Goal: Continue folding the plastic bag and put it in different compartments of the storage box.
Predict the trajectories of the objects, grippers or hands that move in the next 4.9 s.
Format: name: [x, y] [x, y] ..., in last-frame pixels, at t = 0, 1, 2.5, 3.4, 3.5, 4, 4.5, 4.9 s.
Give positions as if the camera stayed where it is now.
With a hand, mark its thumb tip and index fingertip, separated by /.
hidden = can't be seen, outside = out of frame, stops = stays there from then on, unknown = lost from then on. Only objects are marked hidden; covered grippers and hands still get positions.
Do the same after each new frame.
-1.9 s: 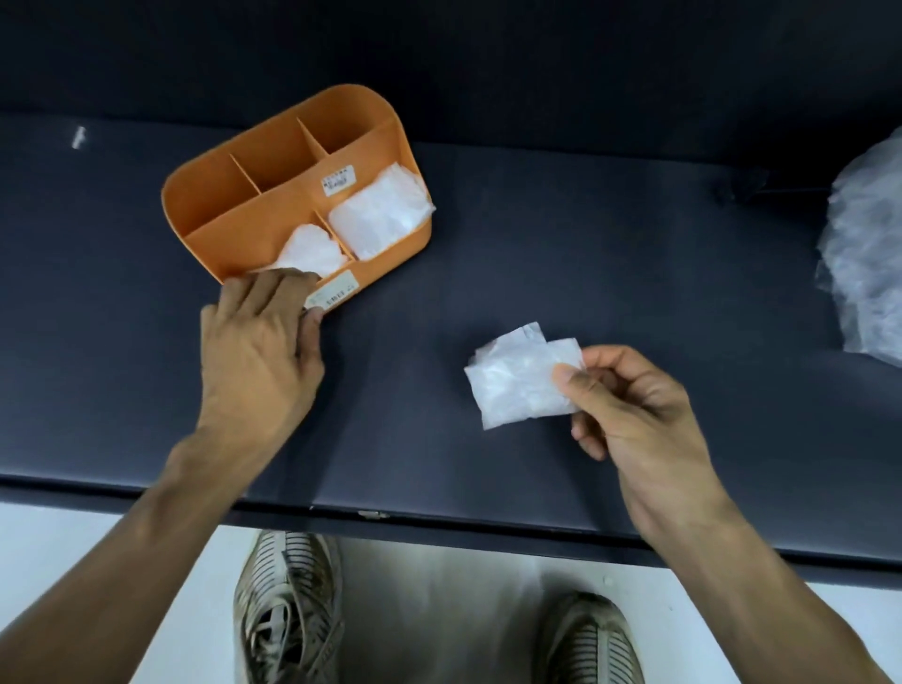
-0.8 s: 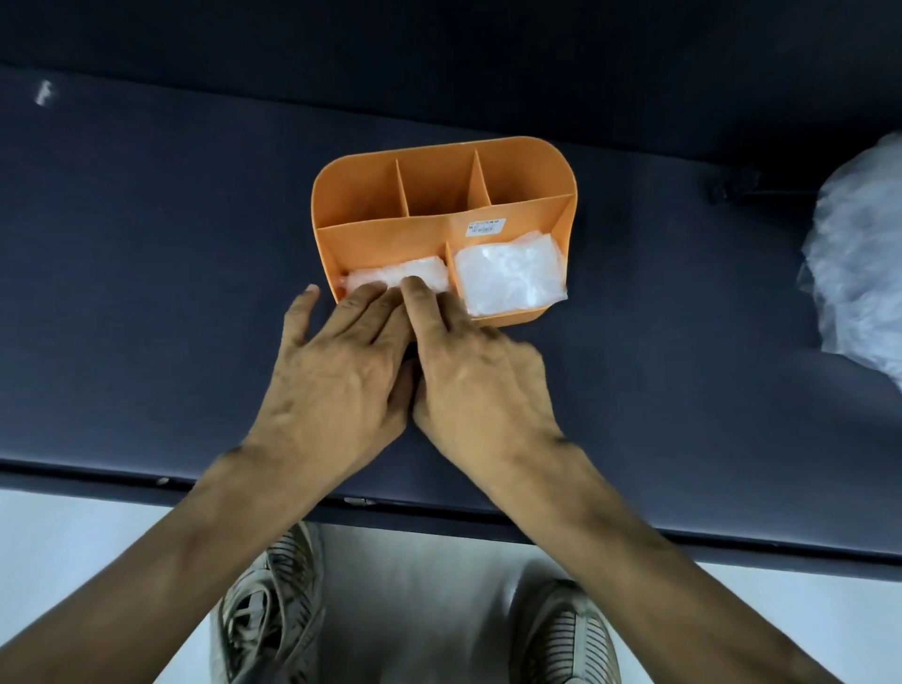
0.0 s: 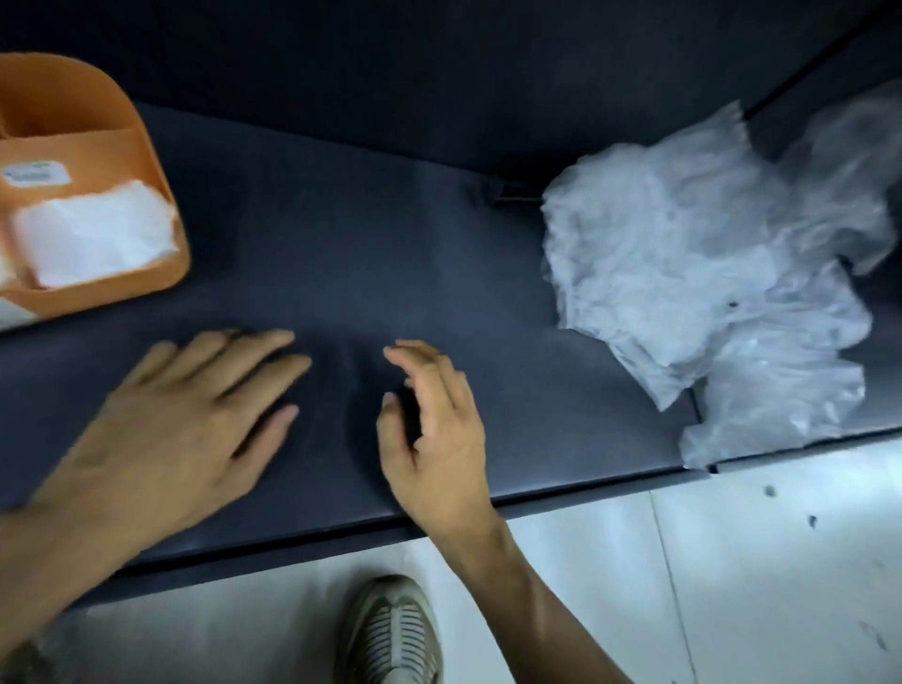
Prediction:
translucent plastic bag: hidden [485, 308] [388, 345] [370, 352] [369, 351] [357, 354] [354, 359] [374, 381]
left hand: [293, 405]/[295, 352] [381, 406]/[386, 340] [253, 432]/[249, 435] [188, 399]/[183, 400] [192, 402]/[187, 402] [264, 298]/[250, 295] [245, 278]/[252, 304] [221, 293]/[232, 298]
right hand: [408, 394]/[405, 348] [494, 382]/[495, 362] [571, 353]/[544, 349] [536, 425]/[524, 400] [540, 411]/[532, 399] [526, 320]/[528, 302] [531, 291]/[533, 299] [546, 284]/[551, 281]

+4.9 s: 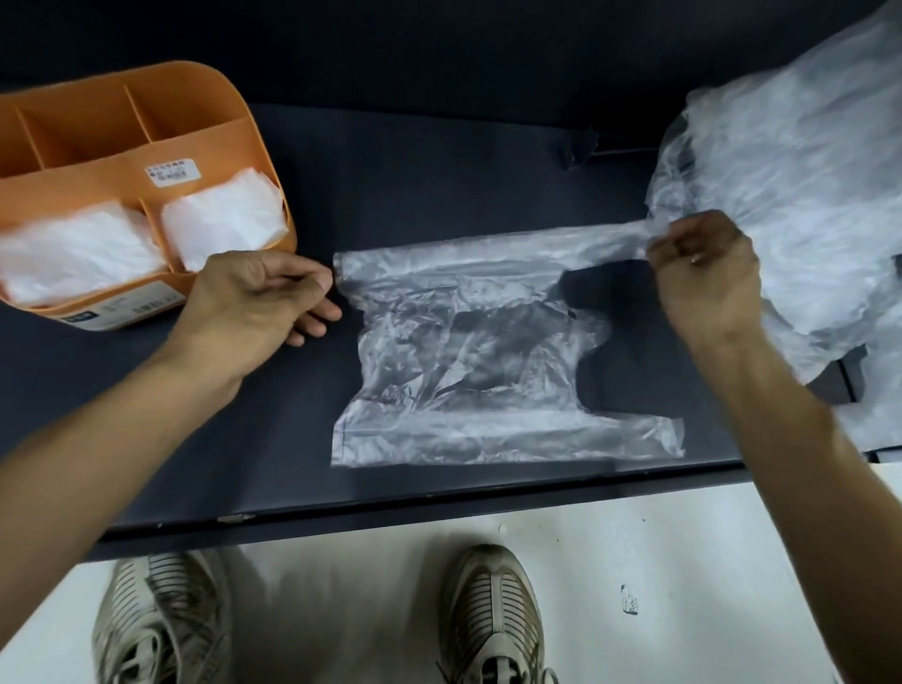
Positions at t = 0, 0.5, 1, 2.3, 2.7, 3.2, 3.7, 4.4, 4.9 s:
translucent plastic bag: [465, 353] [452, 345] [462, 319] [458, 339] [457, 338] [453, 338] [443, 352] [444, 355] [456, 346]
left hand: [321, 272]/[330, 277] [361, 338]/[366, 312] [369, 398]/[376, 358] [344, 360]/[339, 385] [347, 347]/[331, 364] [420, 399]/[412, 331] [385, 415]/[362, 389] [341, 398]/[349, 383] [340, 345]/[342, 348]
right hand: [649, 243]/[655, 239] [469, 419]/[484, 402] [519, 436]/[542, 376] [576, 373]/[567, 398] [563, 352]/[575, 373] [470, 396]/[477, 343] [489, 422]/[507, 349] [558, 402]/[535, 364] [573, 340]/[577, 378]

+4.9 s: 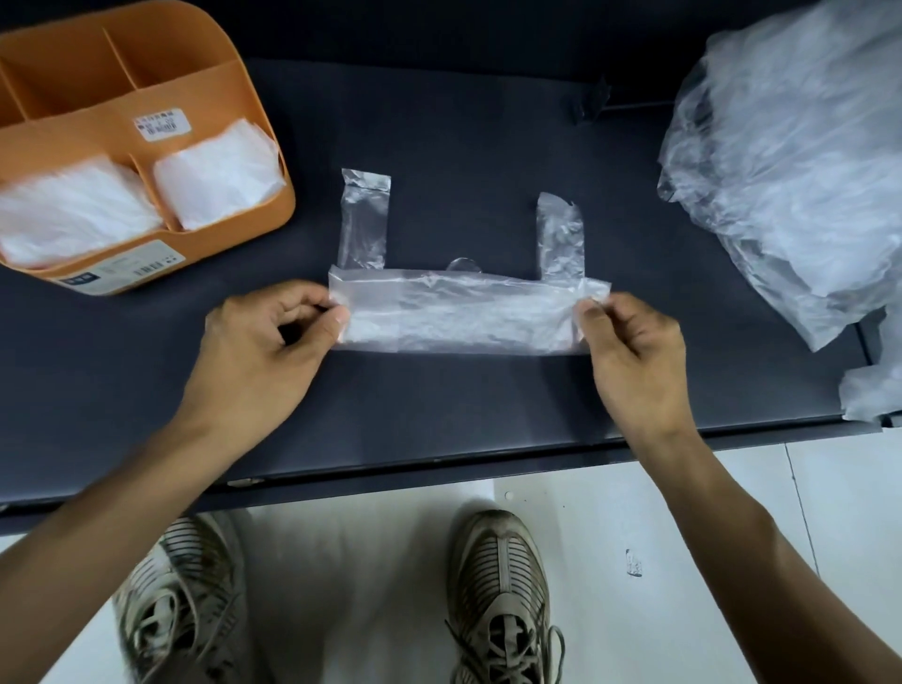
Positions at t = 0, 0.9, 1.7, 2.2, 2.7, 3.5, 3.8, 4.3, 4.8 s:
translucent plastic bag: [462, 309] [453, 302] [460, 315] [448, 324] [461, 292] [451, 297] [446, 292] [442, 279] [434, 276]
left hand: [343, 309]/[346, 313] [412, 352]/[393, 273] [339, 292]/[343, 257] [342, 310]/[333, 306] [349, 293]/[356, 267] [402, 415]/[418, 364] [405, 371]/[408, 354] [405, 330]/[418, 301] [411, 369]/[419, 324]
right hand: [583, 303]/[586, 342] [484, 349]/[509, 282] [580, 323]/[583, 300] [542, 341]/[572, 350] [575, 315]/[602, 266] [438, 443]/[433, 370] [467, 374]/[468, 373] [467, 374]/[466, 332] [466, 348]/[465, 324]

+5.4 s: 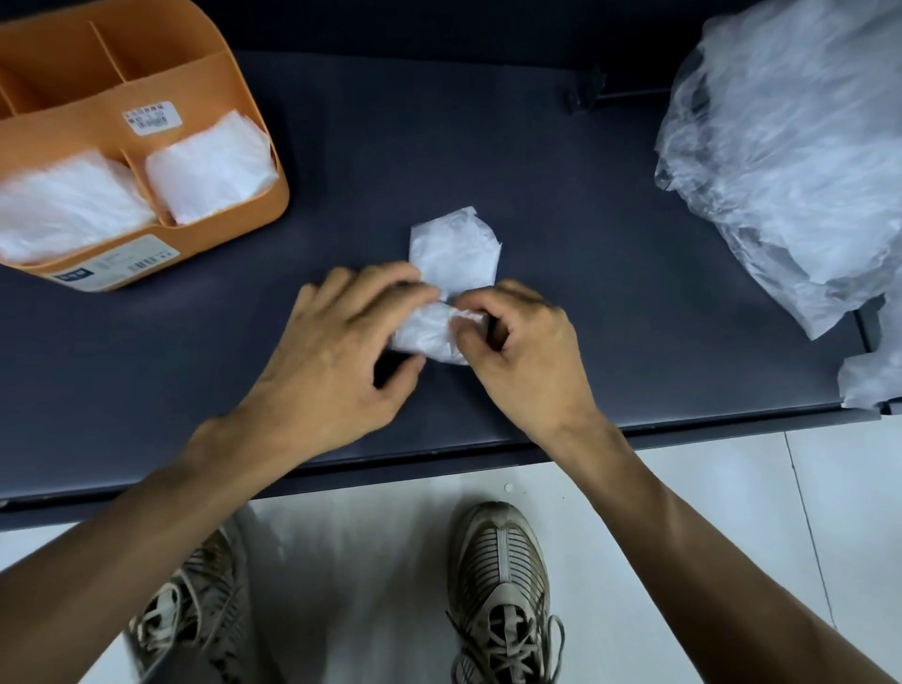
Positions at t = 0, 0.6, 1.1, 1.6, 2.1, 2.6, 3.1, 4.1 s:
orange storage box: [111, 137] [111, 137] [111, 137] [111, 137] [111, 137] [111, 137] [85, 133] [142, 144]
translucent plastic bag: [451, 289] [444, 286] [460, 301] [457, 290] [449, 290] [432, 293] [421, 295] [292, 190]
left hand: [418, 359]/[425, 301] [421, 359]/[427, 325] [419, 357]/[427, 325] [430, 340]/[436, 313] [432, 285]/[418, 238] [399, 285]/[398, 265] [167, 266]/[163, 222] [204, 266]/[165, 186]
right hand: [463, 322]/[458, 300] [450, 287]/[442, 244] [491, 271]/[481, 244] [463, 313]/[474, 269] [473, 290]/[469, 283] [433, 295]/[435, 283] [409, 287]/[405, 281] [311, 270]/[264, 169]

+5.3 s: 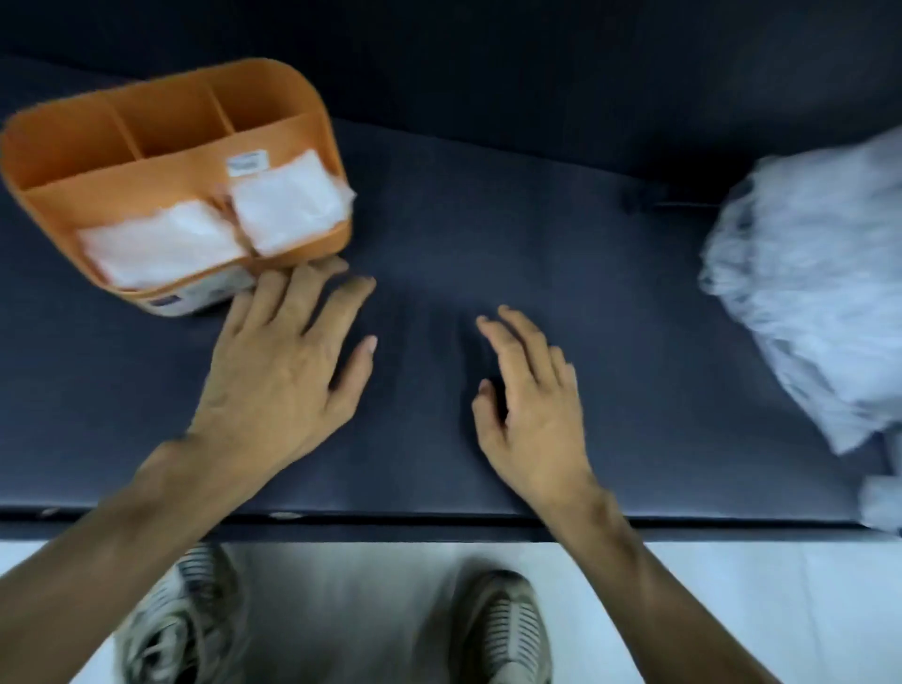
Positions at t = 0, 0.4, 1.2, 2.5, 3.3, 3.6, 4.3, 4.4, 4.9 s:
translucent plastic bag: hidden hidden hidden [547, 316] [565, 323] [565, 329] [565, 334] [563, 335] [559, 326]
left hand: [360, 331]/[343, 275] [525, 378]/[520, 316] [527, 379]/[524, 320] [481, 426]/[467, 307] [495, 414]/[482, 351] [442, 413]/[437, 345] [399, 407]/[431, 362] [394, 419]/[430, 360] [376, 321]/[389, 304]
right hand: [484, 384]/[482, 321] [701, 380]/[737, 319] [786, 367]/[838, 329] [613, 419]/[633, 414] [648, 412]/[661, 403] [690, 407]/[683, 393] [696, 426]/[681, 401] [698, 426]/[683, 401] [666, 425]/[670, 415]

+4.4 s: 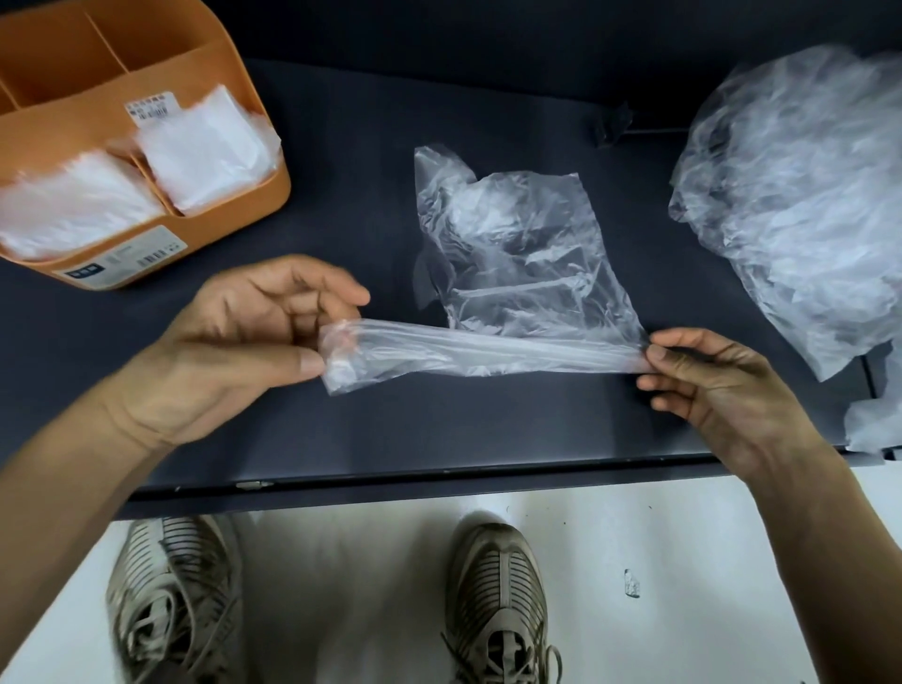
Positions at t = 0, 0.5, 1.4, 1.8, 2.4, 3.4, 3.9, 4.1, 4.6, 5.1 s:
translucent plastic bag: [521, 279] [519, 271] [514, 310] [510, 327] [508, 343] [546, 334] [542, 337] [543, 338] [537, 364] [516, 347]
left hand: [331, 375]/[360, 309] [310, 275]/[323, 255] [355, 270]/[397, 232] [420, 231]/[431, 224] [416, 233]/[417, 237] [349, 224]/[332, 263] [334, 225]/[323, 214] [406, 316]/[402, 293] [436, 424]/[444, 398] [400, 357]/[416, 319]
right hand: [661, 360]/[649, 337] [632, 363]/[637, 353] [637, 250]/[623, 250] [592, 228]/[594, 237] [553, 219]/[567, 217] [626, 225]/[630, 227] [636, 219]/[629, 230] [640, 244]/[641, 220] [597, 365]/[595, 354] [517, 393]/[538, 351]

